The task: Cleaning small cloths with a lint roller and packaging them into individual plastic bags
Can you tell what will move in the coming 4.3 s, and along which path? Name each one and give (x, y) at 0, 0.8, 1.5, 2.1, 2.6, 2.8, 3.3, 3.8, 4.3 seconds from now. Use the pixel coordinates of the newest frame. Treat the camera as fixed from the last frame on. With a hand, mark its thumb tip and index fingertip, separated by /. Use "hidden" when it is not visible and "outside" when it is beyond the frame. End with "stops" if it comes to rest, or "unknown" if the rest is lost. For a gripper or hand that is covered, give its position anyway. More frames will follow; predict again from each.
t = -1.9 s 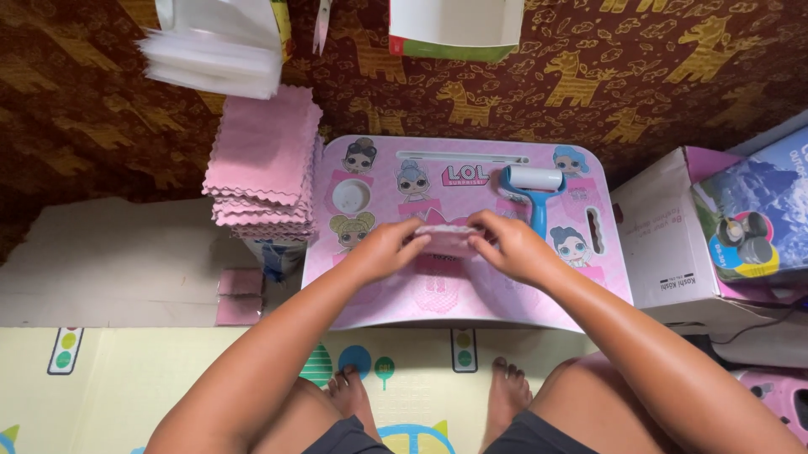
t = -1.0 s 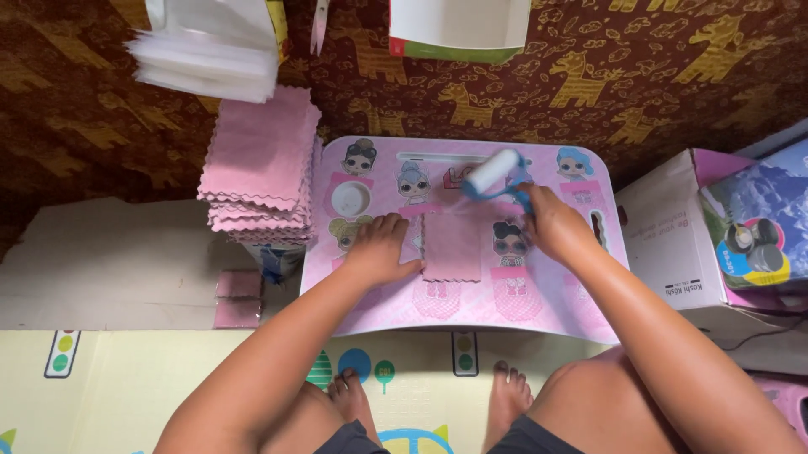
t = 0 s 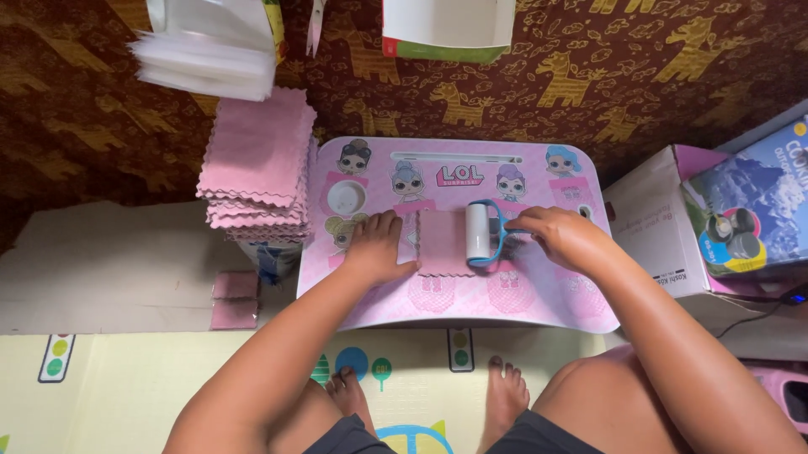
blue lint roller: (494, 232) (433, 247) (463, 254) (499, 240) (467, 234) (441, 234) (488, 235) (438, 231) (492, 212)
left hand: (418, 265)/(398, 222) (402, 256)/(398, 225) (414, 256)/(421, 226) (434, 272)/(428, 233) (421, 269)/(420, 233) (415, 272)/(408, 224) (415, 273)/(417, 232) (404, 257)/(408, 223) (415, 258)/(418, 228)
right hand: (536, 235)/(513, 226) (479, 256)/(452, 245) (510, 264)/(483, 256) (545, 247)/(519, 236) (510, 239)/(483, 228) (488, 238)/(459, 228) (533, 239)/(508, 229) (481, 241)/(452, 229) (532, 232)/(512, 210)

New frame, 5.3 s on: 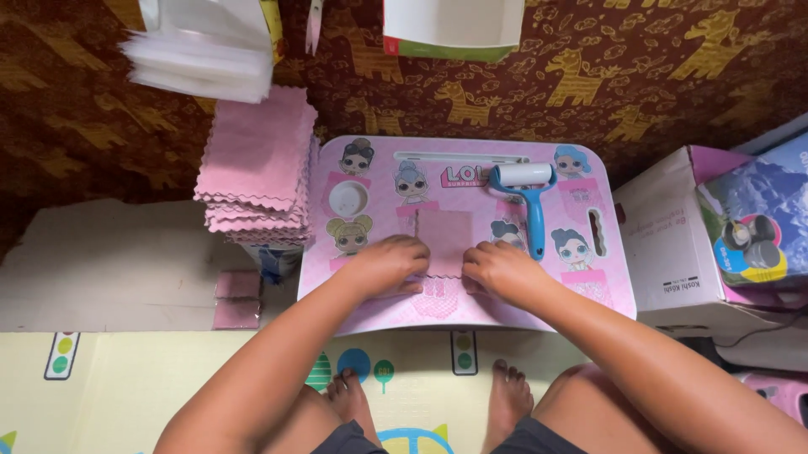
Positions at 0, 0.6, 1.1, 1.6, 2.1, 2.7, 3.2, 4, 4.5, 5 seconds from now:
small pink cloth: (444, 243) (437, 246) (446, 242) (448, 236) (446, 228) (448, 226) (449, 229) (443, 233) stops
blue lint roller: (529, 190) (529, 190) (529, 190) (529, 190) (529, 190) (529, 190) (529, 190) (462, 215) (488, 230) (476, 227)
left hand: (415, 288)/(416, 271) (420, 292)/(423, 268) (420, 270)/(423, 262) (424, 266)/(425, 240) (427, 234)/(420, 231) (425, 234)/(419, 226) (419, 233)/(422, 231) (404, 252)/(420, 240) stops
right hand: (471, 288)/(471, 272) (477, 275)/(471, 268) (477, 270)/(479, 260) (478, 255)/(471, 243) (479, 236)/(474, 216) (479, 235)/(477, 216) (489, 224)/(492, 200) (511, 224)/(484, 207) (536, 233)/(508, 225) (522, 230)/(495, 226)

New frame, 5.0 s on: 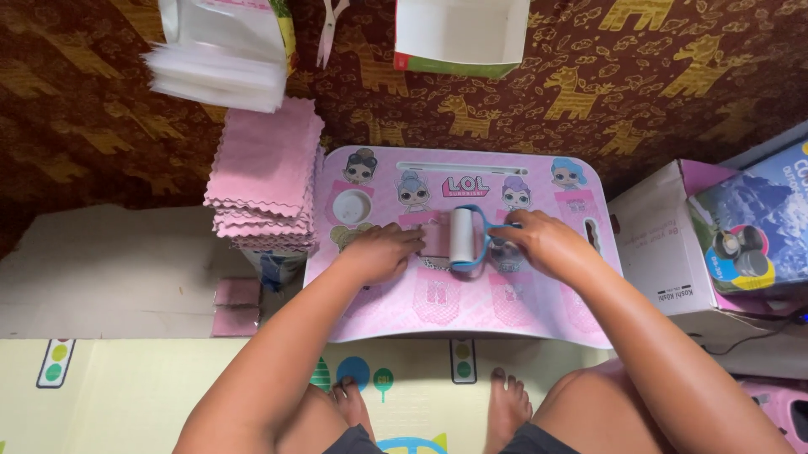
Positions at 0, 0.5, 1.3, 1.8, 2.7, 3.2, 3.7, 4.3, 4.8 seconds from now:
blue lint roller: (476, 236) (444, 235) (464, 237) (468, 239) (520, 199) (523, 195) (526, 202) (526, 202) (506, 190)
left hand: (401, 256)/(421, 245) (392, 245)/(406, 234) (401, 252)/(425, 239) (397, 246)/(413, 230) (412, 265)/(419, 234) (417, 266)/(425, 242) (423, 269)/(431, 241) (422, 249)/(414, 223) (403, 264)/(410, 251)
right hand: (521, 239)/(495, 235) (487, 240)/(462, 235) (507, 241)/(481, 233) (512, 245)/(485, 237) (542, 230)/(537, 204) (496, 244)/(501, 217) (469, 256)/(469, 239) (489, 237)/(494, 205) (528, 231)/(520, 196)

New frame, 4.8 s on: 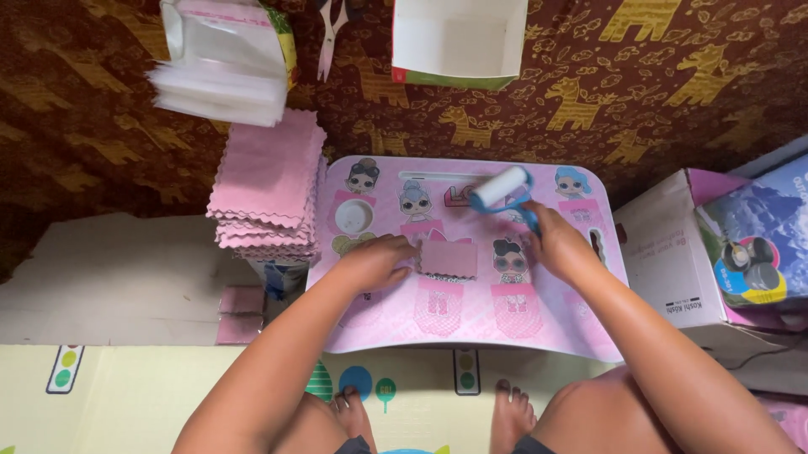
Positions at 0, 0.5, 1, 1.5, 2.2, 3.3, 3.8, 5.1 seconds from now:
blue lint roller: (509, 198) (444, 253) (480, 254) (473, 253) (485, 251) (444, 252) (489, 255) (473, 108)
left hand: (406, 271)/(413, 258) (406, 269)/(408, 264) (407, 272)/(417, 267) (409, 270)/(422, 260) (403, 263)/(413, 256) (402, 267)/(410, 259) (403, 272)/(419, 261) (419, 274)/(425, 232)
right hand: (531, 238)/(524, 203) (489, 264)/(463, 250) (527, 264)/(500, 255) (520, 264)/(493, 254) (533, 261)/(504, 249) (490, 264)/(461, 252) (537, 265)/(507, 252) (513, 169)/(506, 115)

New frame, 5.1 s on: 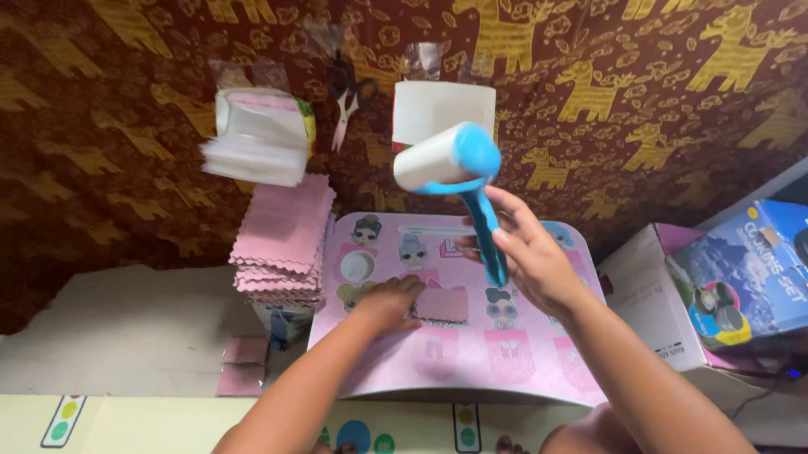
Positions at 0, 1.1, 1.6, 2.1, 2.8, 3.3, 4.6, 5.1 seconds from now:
blue lint roller: (460, 182) (446, 142) stops
left hand: (416, 326)/(421, 286) (418, 325)/(423, 287) (420, 322)/(425, 283) (423, 323)/(429, 278) (422, 322)/(426, 279) (419, 322)/(426, 275) (422, 322)/(422, 288) (329, 238)/(326, 241)
right hand: (494, 231)/(486, 187) (452, 157)/(439, 168) (291, 159)/(293, 145) (279, 156)/(270, 144) (282, 153)/(278, 145) (281, 147)/(280, 143) (264, 147)/(264, 144) (269, 159)/(258, 140)

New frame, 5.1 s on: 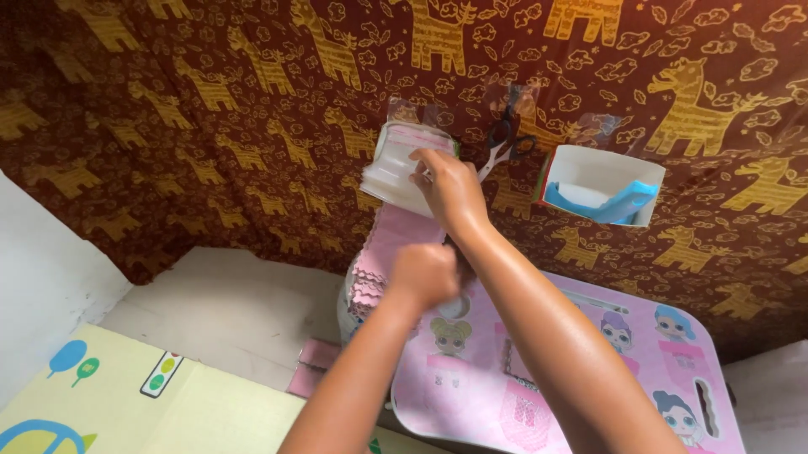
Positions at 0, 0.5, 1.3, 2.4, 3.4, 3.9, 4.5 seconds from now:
clear plastic bag: hidden (409, 167) (424, 139) (484, 220) (546, 359) (534, 362) (520, 364)
left hand: (446, 268)/(442, 269) (388, 199)/(390, 177) (416, 200)/(403, 180) (418, 201)/(461, 208) (531, 380)/(532, 327) (518, 387)/(534, 351) (496, 374)/(493, 369)
right hand: (414, 179)/(412, 160) (406, 180)/(410, 172) (462, 139)/(451, 122) (505, 277)/(489, 266) (556, 393)/(559, 388) (540, 393)/(544, 387) (538, 363)/(537, 333)

